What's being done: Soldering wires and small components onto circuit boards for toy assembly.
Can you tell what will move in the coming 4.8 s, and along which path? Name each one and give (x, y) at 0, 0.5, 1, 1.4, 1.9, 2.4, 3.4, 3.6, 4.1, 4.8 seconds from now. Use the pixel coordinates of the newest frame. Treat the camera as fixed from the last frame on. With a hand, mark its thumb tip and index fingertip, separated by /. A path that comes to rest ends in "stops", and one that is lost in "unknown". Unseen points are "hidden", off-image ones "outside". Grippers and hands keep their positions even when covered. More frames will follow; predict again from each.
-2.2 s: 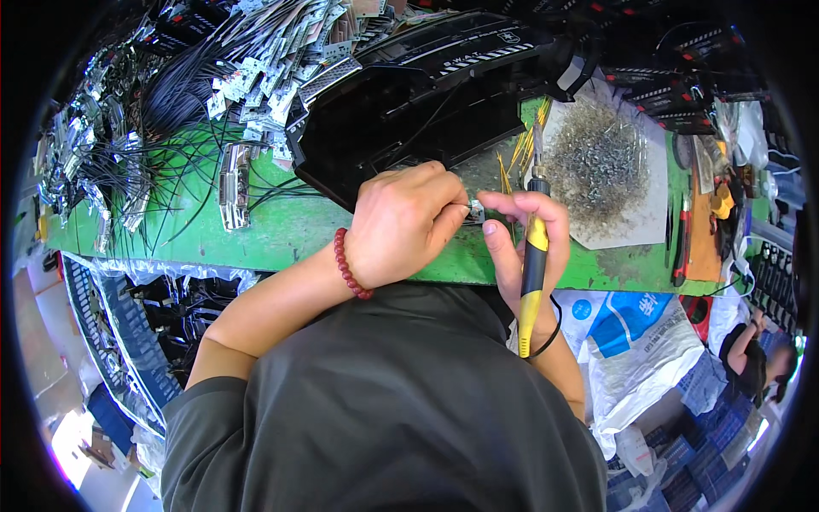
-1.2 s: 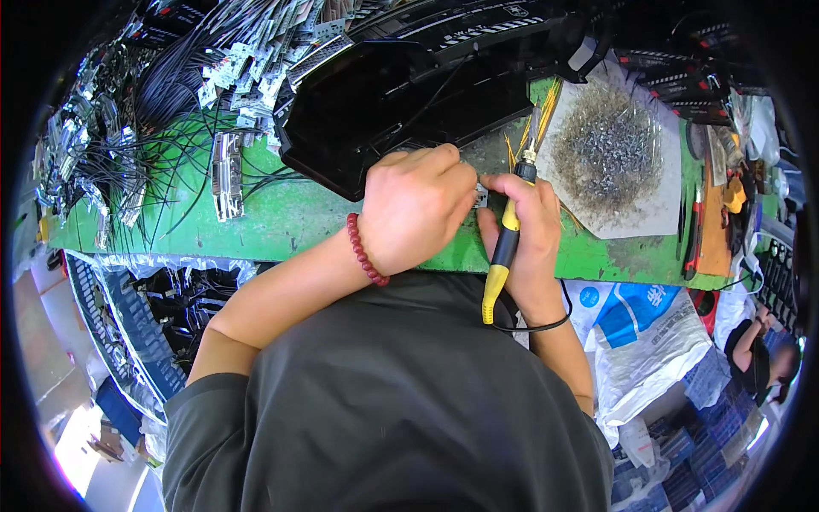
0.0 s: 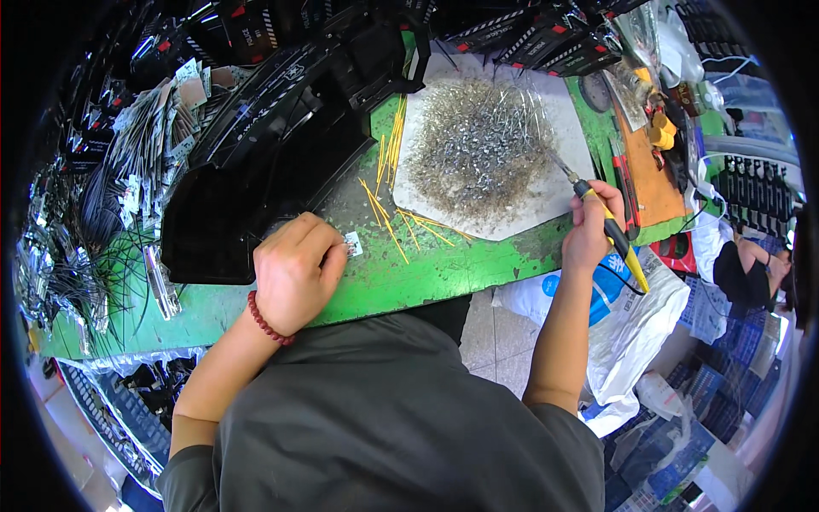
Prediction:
yellow and black soldering iron: (604, 220) (607, 219) (496, 270) (462, 273) (459, 268) (459, 272) stops
right hand: (589, 193)/(590, 184) (591, 192)/(593, 183) (473, 266)/(471, 240) (435, 265)/(445, 248) (428, 261)/(435, 245) (436, 265)/(446, 246) (440, 273)/(448, 251) (442, 274)/(447, 252) (435, 270)/(446, 252) (438, 268)/(447, 255)

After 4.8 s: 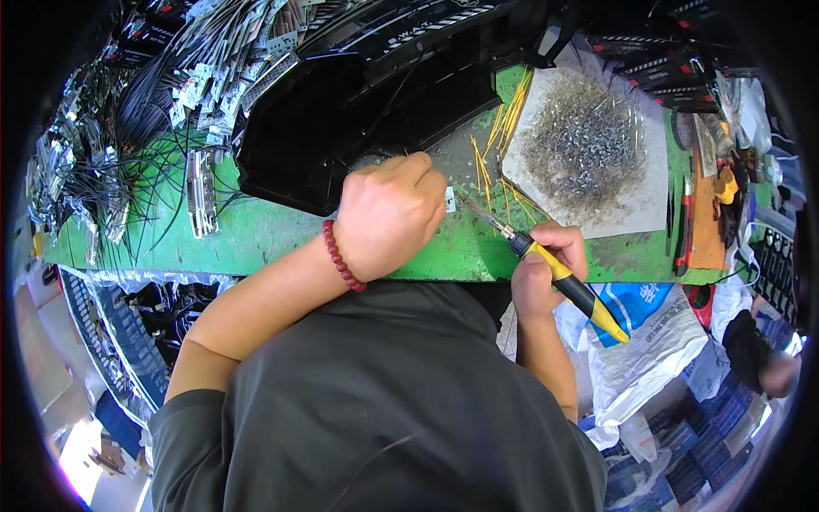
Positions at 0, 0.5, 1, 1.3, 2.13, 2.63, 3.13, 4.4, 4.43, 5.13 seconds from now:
yellow and black soldering iron: (550, 264) (547, 263) (548, 262) (548, 253) (511, 225) (480, 237) (491, 232) (523, 252) (525, 252) (634, 243)
small white circuit board with wires: (449, 200) (450, 198) (452, 197) (450, 196) (452, 194) (450, 184) (451, 183) (450, 189) (450, 189) (457, 188)
left hand: (435, 193)/(424, 198) (436, 193)/(425, 198) (436, 191)/(425, 196) (437, 192)/(426, 196) (432, 201)/(423, 199) (424, 166)/(437, 144) (421, 234)/(443, 218) (450, 249)/(446, 241) (449, 247)/(445, 239) (436, 214)/(434, 211)
right hand: (529, 249)/(539, 238) (524, 247)/(530, 235) (521, 243)/(530, 233) (527, 235)/(537, 221) (477, 195)/(493, 180) (462, 216)/(461, 206) (467, 208)/(472, 198) (466, 249)/(509, 211) (466, 247)/(510, 212) (641, 230)/(630, 183)

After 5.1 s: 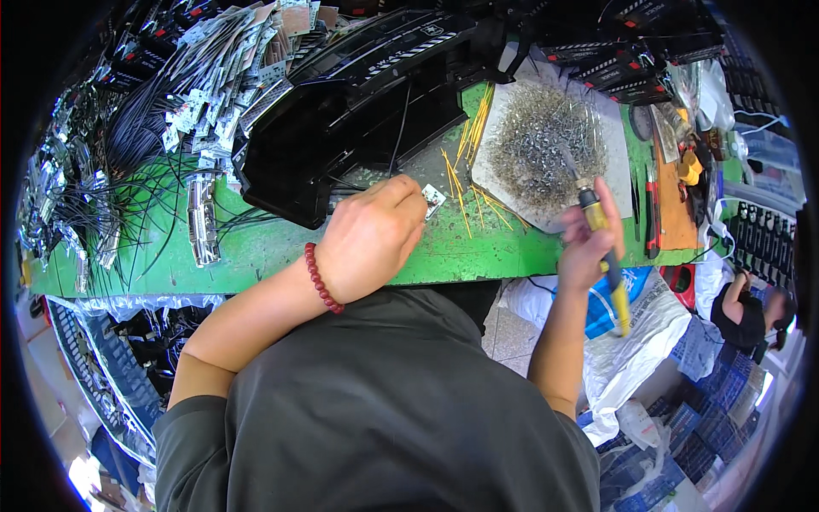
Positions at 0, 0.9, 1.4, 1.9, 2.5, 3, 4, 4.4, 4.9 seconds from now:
yellow and black soldering iron: (599, 230) (607, 220) (527, 275) (521, 274) (516, 272) (524, 274) stops
left hand: (416, 224)/(413, 220) (411, 218)/(408, 212) (418, 214)/(415, 208) stops
right hand: (603, 217)/(591, 178) (594, 194)/(594, 186) (510, 267)/(513, 249) (502, 265)/(508, 250) (496, 262)/(500, 248) (505, 265)/(510, 249) stops

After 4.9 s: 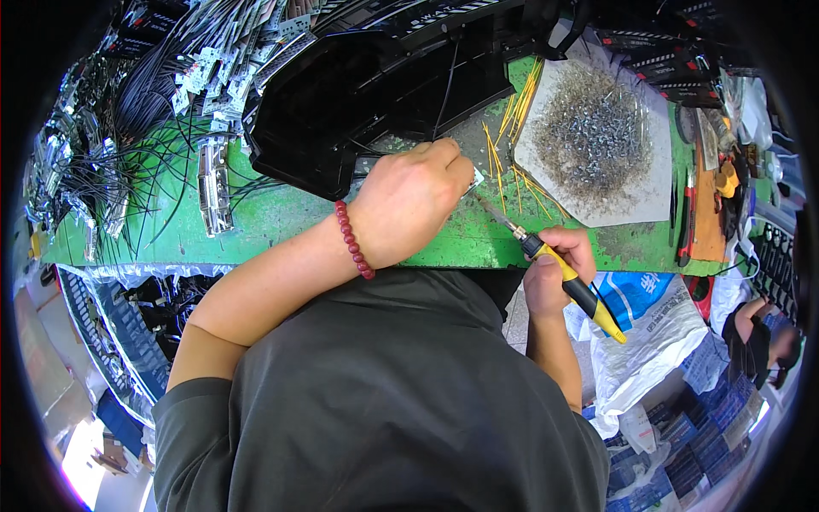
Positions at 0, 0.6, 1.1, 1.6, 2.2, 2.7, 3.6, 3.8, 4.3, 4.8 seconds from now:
yellow and black soldering iron: (559, 266) (505, 212) (598, 261) (670, 303) (556, 334) (576, 263) (512, 241) (492, 230) (487, 227) (489, 239)
black plastic toy car shell: (386, 81) (386, 81) (434, 73) (479, 143) (476, 128) (153, 242) (166, 320) (164, 315) (155, 307) (155, 307)
silver LED strip bundle with black wires: (214, 187) (214, 187) (233, 193) hidden hidden hidden hidden hidden hidden hidden
left hand: (449, 186)/(452, 179) (448, 200)/(446, 190) (405, 221)/(447, 178) (482, 96)/(520, 92) (444, 124)/(407, 121) (113, 319)/(120, 310) (143, 326)/(143, 324) (138, 322)/(128, 312) (176, 334)/(174, 340) (161, 299)/(154, 307)
right hand: (538, 255)/(543, 236) (479, 212)/(476, 199) (511, 219)/(570, 213) (655, 249)/(698, 257) (515, 275)/(513, 263) (537, 220)/(560, 180) (454, 196)/(475, 156) (436, 187)/(456, 148) (428, 191)/(450, 151) (445, 212)/(462, 181)

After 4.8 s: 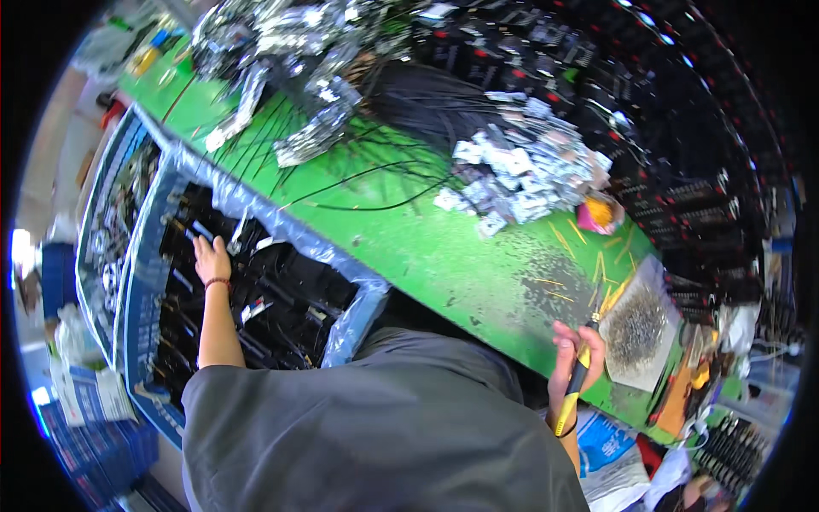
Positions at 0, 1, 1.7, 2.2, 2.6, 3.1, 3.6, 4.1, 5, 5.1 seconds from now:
yellow and black soldering iron: (581, 365) (597, 374) (596, 363) (559, 344) (558, 340) (555, 337) (589, 375) (641, 410) (615, 394) (600, 390)
small white circuit board with black wire: hidden hidden (567, 345) (554, 330) (544, 319) (553, 324) (563, 330) stops
short yellow wire: hidden hidden hidden hidden hidden hidden (533, 306) (540, 336) (545, 331) (549, 330)
left hand: (217, 237)/(200, 236) (510, 166)/(527, 158) (510, 336)/(531, 322) (483, 273)/(500, 268) (537, 279)/(542, 276) (544, 234)/(536, 241) (524, 303)/(528, 301) (529, 336)/(538, 335) (534, 325)/(541, 324) (540, 328)/(545, 326)
right hand: (565, 342)/(582, 330) (586, 353)/(599, 344) (576, 344)/(596, 333) (554, 332)/(573, 321) (549, 334)/(573, 322) (542, 337)/(564, 321) (585, 352)/(608, 341) (644, 392)/(649, 388) (607, 387)/(613, 374) (593, 382)/(593, 368)

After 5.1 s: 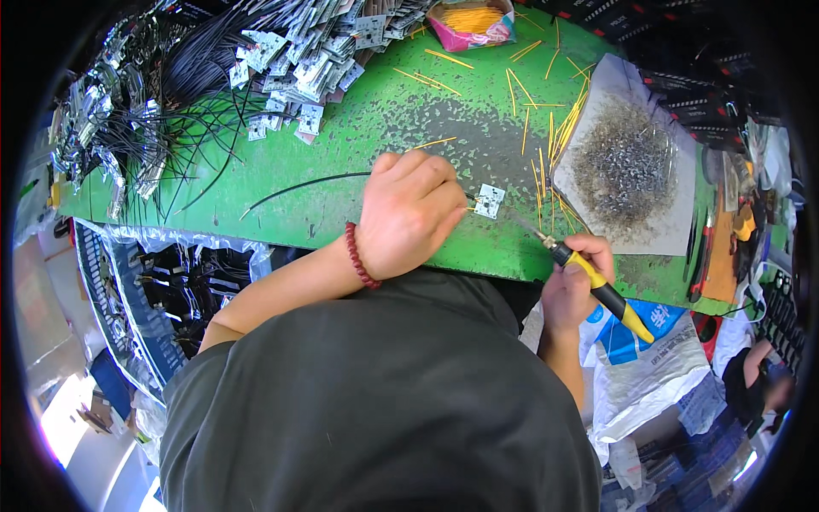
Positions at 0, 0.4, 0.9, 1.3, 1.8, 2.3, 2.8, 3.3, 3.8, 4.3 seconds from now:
yellow and black soldering iron: (589, 274) (572, 281) (565, 280) (565, 281) (574, 285) (578, 284) (575, 284) (567, 285) (576, 280) (540, 266)
short yellow wire: (468, 209) (472, 207) (473, 203) (473, 202) (472, 202) (450, 203) hidden hidden hidden hidden
short yellow wire: (434, 143) (434, 143) (434, 143) (434, 143) (434, 143) (444, 147) (473, 222) (475, 212) (478, 208) hidden
left hand: (455, 210)/(455, 205) (459, 207)/(458, 204) (458, 206)/(458, 205) (458, 206)/(456, 205) (458, 204)/(456, 204) (431, 148)/(425, 143) (459, 222)/(461, 218) (462, 211)/(461, 211) (466, 208)/(464, 210) (479, 220)/(465, 210)
right hand: (571, 265)/(571, 241) (553, 268)/(562, 254) (543, 266)/(553, 254) (543, 267)/(555, 253) (555, 273)/(564, 260) (563, 270)/(570, 256) (558, 271)/(567, 256) (545, 272)/(555, 257) (562, 264)/(571, 242) (515, 218)/(520, 193)

